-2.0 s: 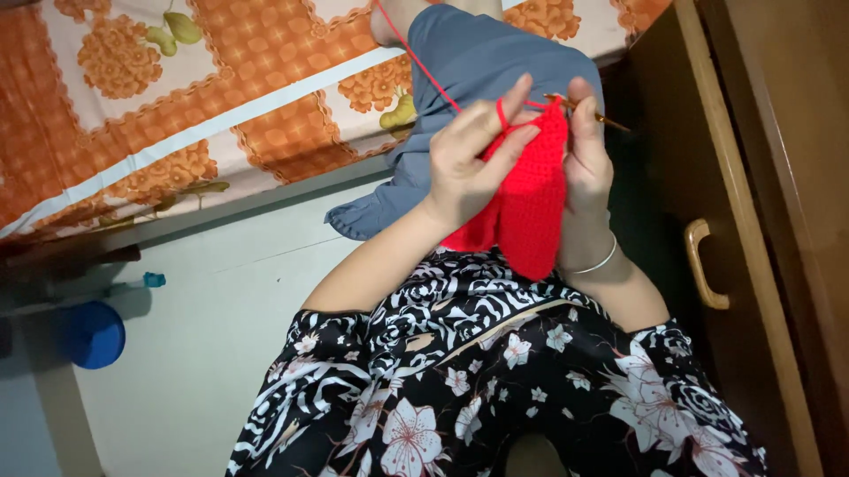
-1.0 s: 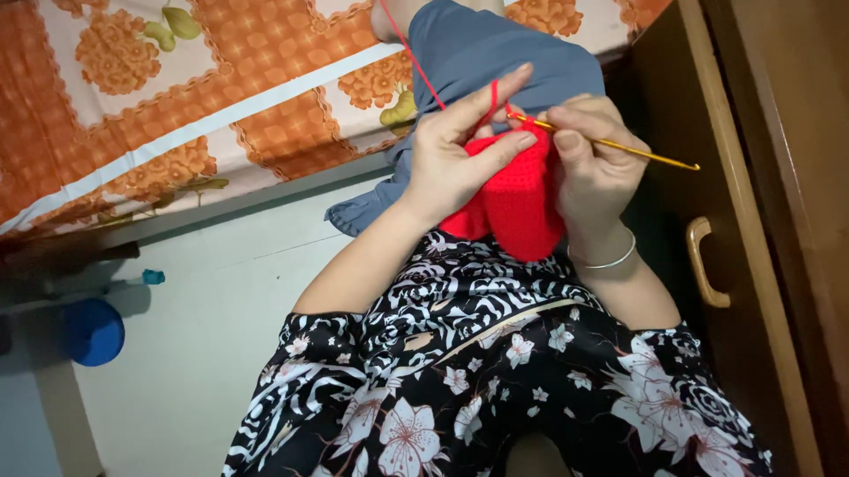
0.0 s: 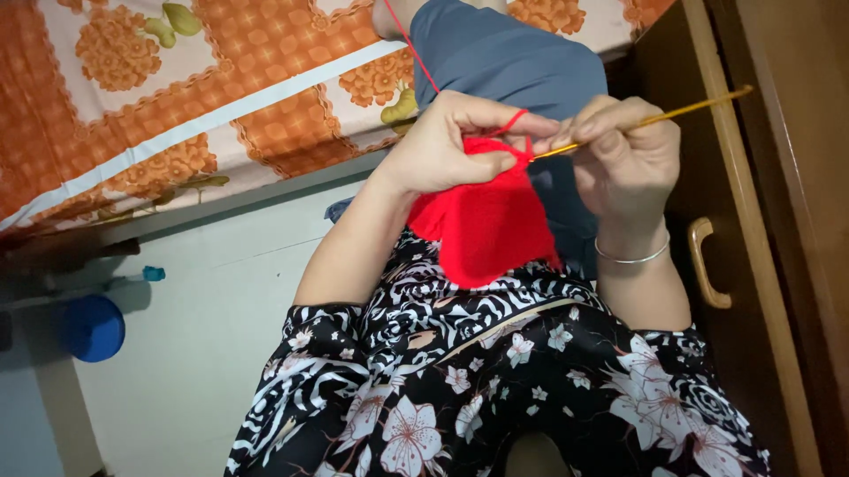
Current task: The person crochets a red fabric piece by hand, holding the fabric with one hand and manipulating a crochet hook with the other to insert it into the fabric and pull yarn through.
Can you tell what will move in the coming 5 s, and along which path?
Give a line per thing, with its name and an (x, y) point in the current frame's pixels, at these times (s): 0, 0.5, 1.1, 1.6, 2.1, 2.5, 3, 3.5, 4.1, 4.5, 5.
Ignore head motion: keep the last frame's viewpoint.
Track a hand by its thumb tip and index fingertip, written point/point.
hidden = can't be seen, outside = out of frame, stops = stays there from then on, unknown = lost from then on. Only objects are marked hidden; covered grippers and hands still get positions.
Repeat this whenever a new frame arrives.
red crocheted fabric piece: (486, 223) (506, 185) (514, 196) (504, 154) (528, 129) (506, 147) (518, 147) (525, 144) (523, 204) (524, 221) (532, 225)
gold crochet hook: (637, 123) (617, 120) (605, 114) (557, 55) (558, 54) (563, 64) (555, 67) (565, 65) (606, 157) (627, 180) (615, 176)
left hand: (508, 163)/(547, 131) (522, 136)/(552, 93) (504, 112)/(529, 77) (459, 77)/(476, 38) (495, 77)/(508, 47) (505, 81)/(522, 55) (498, 75)/(512, 54) (504, 74)/(520, 53) (535, 146)/(561, 128) (527, 168)/(566, 158) (503, 174)/(536, 149)
right hand: (602, 136)/(585, 135) (550, 126)/(545, 114) (538, 161)/(531, 135) (568, 150)/(583, 118) (615, 106)/(593, 100) (508, 145)/(508, 116) (512, 195)/(527, 148) (549, 203)/(551, 189) (563, 152)/(563, 136) (558, 171)/(557, 161) (557, 178)/(566, 177)

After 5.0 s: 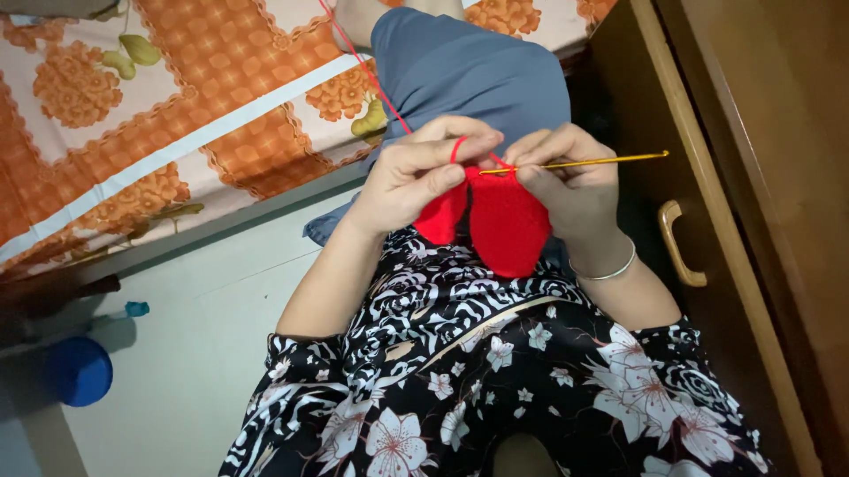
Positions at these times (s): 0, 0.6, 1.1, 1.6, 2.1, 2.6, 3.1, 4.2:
red crocheted fabric piece: (499, 219) (488, 210) (477, 206) (482, 199) (491, 195) (482, 213) (497, 199) (478, 204)
gold crochet hook: (576, 163) (597, 124) (602, 119) (611, 131) (581, 193) (609, 196) (602, 141) (600, 155)
left hand: (462, 171)/(491, 144) (481, 179)/(500, 92) (461, 167)/(498, 89) (466, 172)/(501, 92) (502, 153)/(490, 81) (491, 154)/(496, 79) (494, 146)/(502, 86) (508, 147)/(508, 93)
right hand: (520, 170)/(529, 169) (546, 135)/(550, 133) (542, 143)/(550, 138) (542, 140)/(555, 135) (513, 144)/(522, 135) (545, 170)/(553, 167) (551, 144)/(562, 138) (525, 146)/(531, 138)

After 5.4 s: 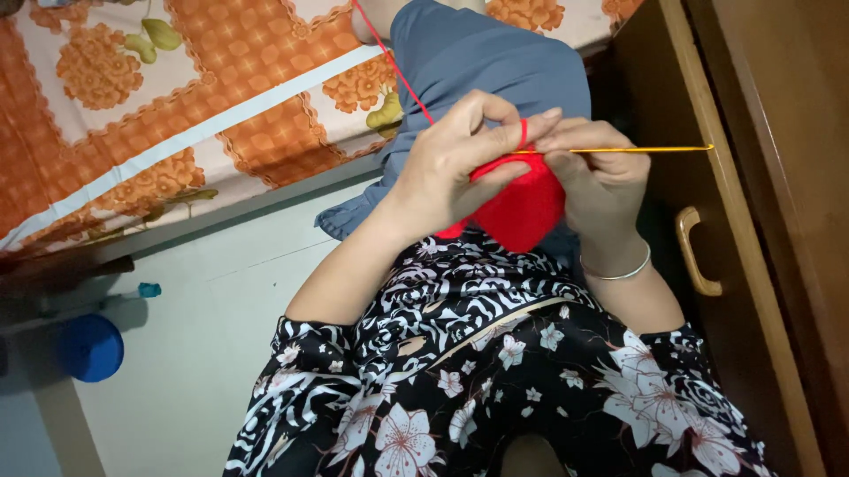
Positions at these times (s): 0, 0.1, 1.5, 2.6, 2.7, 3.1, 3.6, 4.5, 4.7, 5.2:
red crocheted fabric piece: (515, 203) (522, 200) (496, 206) (496, 212) (493, 207) (515, 196) (523, 189) (505, 197) stops
gold crochet hook: (612, 150) (618, 148) (634, 130) (635, 191) (640, 180) (618, 135) (586, 121) (634, 154) (641, 152) (635, 164)
left hand: (518, 167)/(552, 120) (508, 169)/(544, 126) (502, 163)/(527, 108) (521, 154)/(518, 90) (517, 152)/(520, 96) (524, 140)/(537, 100) (530, 144)/(529, 113) (523, 154)/(525, 111) (516, 162)/(529, 128) (515, 167)/(538, 127)
right hand: (546, 155)/(547, 149) (557, 154)/(561, 148) (573, 144)/(578, 137) (579, 172)/(564, 164) (587, 167)/(568, 160) (584, 133)/(572, 134) (592, 118)/(565, 114) (581, 147)/(568, 142) (604, 149)/(577, 140) (576, 156)/(560, 151)

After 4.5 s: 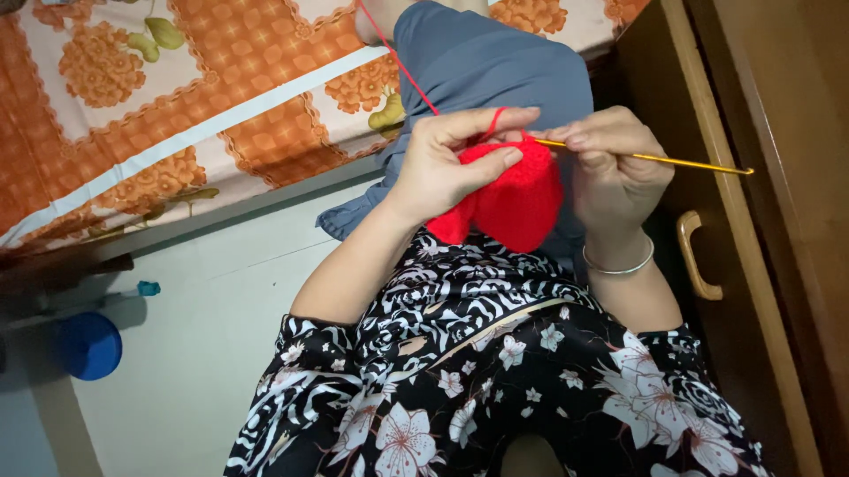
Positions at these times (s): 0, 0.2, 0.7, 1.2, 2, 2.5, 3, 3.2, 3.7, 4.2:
red crocheted fabric piece: (507, 199) (501, 205) (502, 203) (490, 215) (515, 196) (529, 197) (500, 205) stops
gold crochet hook: (637, 156) (644, 155) (637, 167) (642, 184) (594, 152) (602, 131) (612, 120) (621, 115) (630, 112) (633, 119)
left hand: (526, 155)/(528, 113) (519, 163)/(532, 130) (518, 169)/(541, 129) (506, 176)/(536, 145) (524, 151)/(544, 99) (493, 159)/(524, 96) (509, 156)/(527, 102) stops
right hand: (584, 149)/(571, 144) (607, 152)/(579, 142) (579, 158)/(563, 153) (574, 168)/(566, 173) (538, 148)/(537, 142) (573, 130)/(562, 130) (586, 130)/(567, 129) (593, 128)/(577, 132) (598, 122)/(584, 129) (596, 127)/(584, 132)

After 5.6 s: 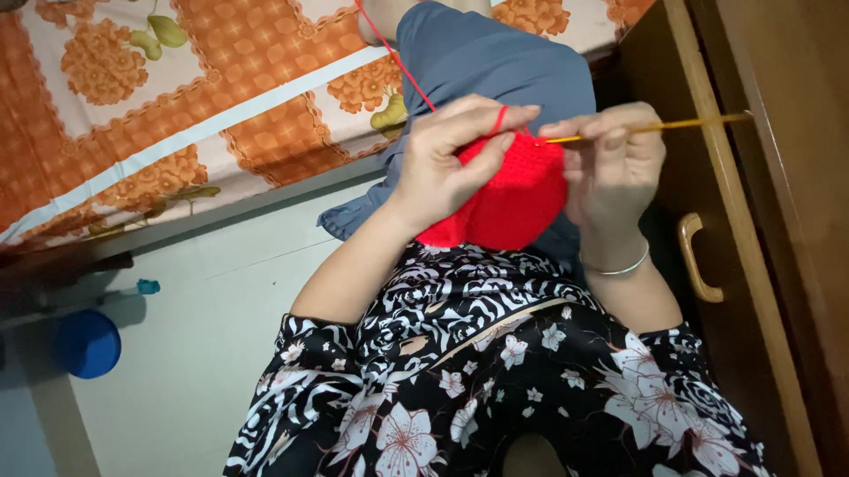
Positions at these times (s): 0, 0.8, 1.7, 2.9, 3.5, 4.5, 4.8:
red crocheted fabric piece: (511, 196) (529, 185) (521, 198) (483, 220) (500, 197) (519, 206) (513, 213)
gold crochet hook: (641, 129) (604, 114) (612, 149) (637, 189) (612, 137) (604, 144) (610, 133)
left hand: (516, 137)/(531, 113) (533, 149)/(541, 133) (530, 161)/(508, 68) (503, 182)/(541, 101) (513, 166)/(550, 97) (496, 155)/(525, 95) (511, 166)/(526, 81)
right hand: (635, 126)/(599, 131) (607, 111)/(579, 105) (584, 150)/(570, 142) (568, 174)/(567, 178) (592, 144)/(571, 144) (573, 146)/(564, 145) (584, 137)/(569, 139)

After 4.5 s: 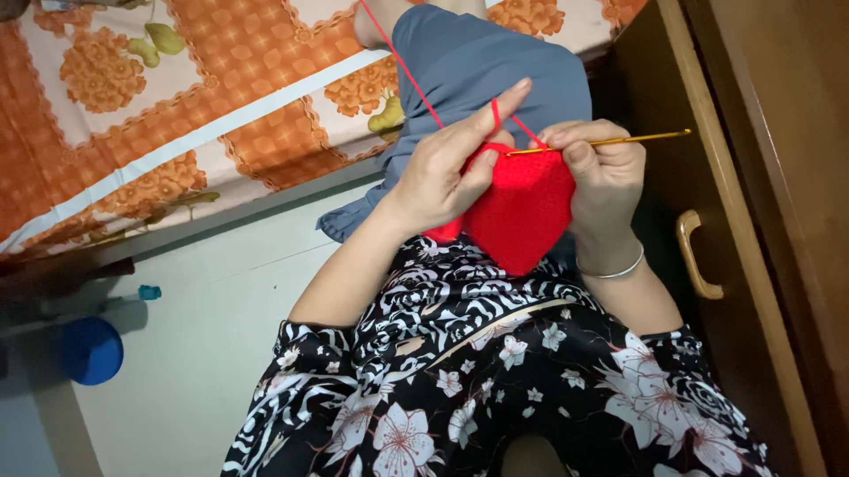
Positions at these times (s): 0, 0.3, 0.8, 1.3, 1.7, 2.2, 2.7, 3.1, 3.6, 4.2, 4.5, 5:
red crocheted fabric piece: (515, 205) (508, 213) (508, 212) (510, 208) (512, 201) (517, 206) (517, 204) (517, 198) (514, 196) (520, 186) (512, 201) (504, 196)
gold crochet hook: (598, 143) (604, 132) (625, 128) (638, 141) (622, 170) (598, 111) (618, 112) (639, 144) (605, 174) (623, 173) (591, 187) (625, 193)
left hand: (491, 155)/(518, 96) (506, 166)/(518, 81) (509, 166)/(515, 108) (509, 165)/(514, 104) (504, 154)/(518, 97) (510, 156)/(514, 86) (509, 157)/(512, 87) (507, 151)/(524, 89) (507, 148)/(520, 89) (512, 148)/(512, 86) (535, 157)/(516, 81) (499, 145)/(515, 93)
right hand: (567, 146)/(559, 145) (577, 136)/(563, 138) (597, 142)/(581, 146) (587, 147)/(580, 147) (564, 161)/(556, 156) (598, 109)/(576, 121) (600, 119)/(583, 127) (575, 141)/(578, 141) (544, 151)/(545, 144) (569, 151)/(566, 142) (554, 150)/(550, 142) (577, 167)/(574, 173)

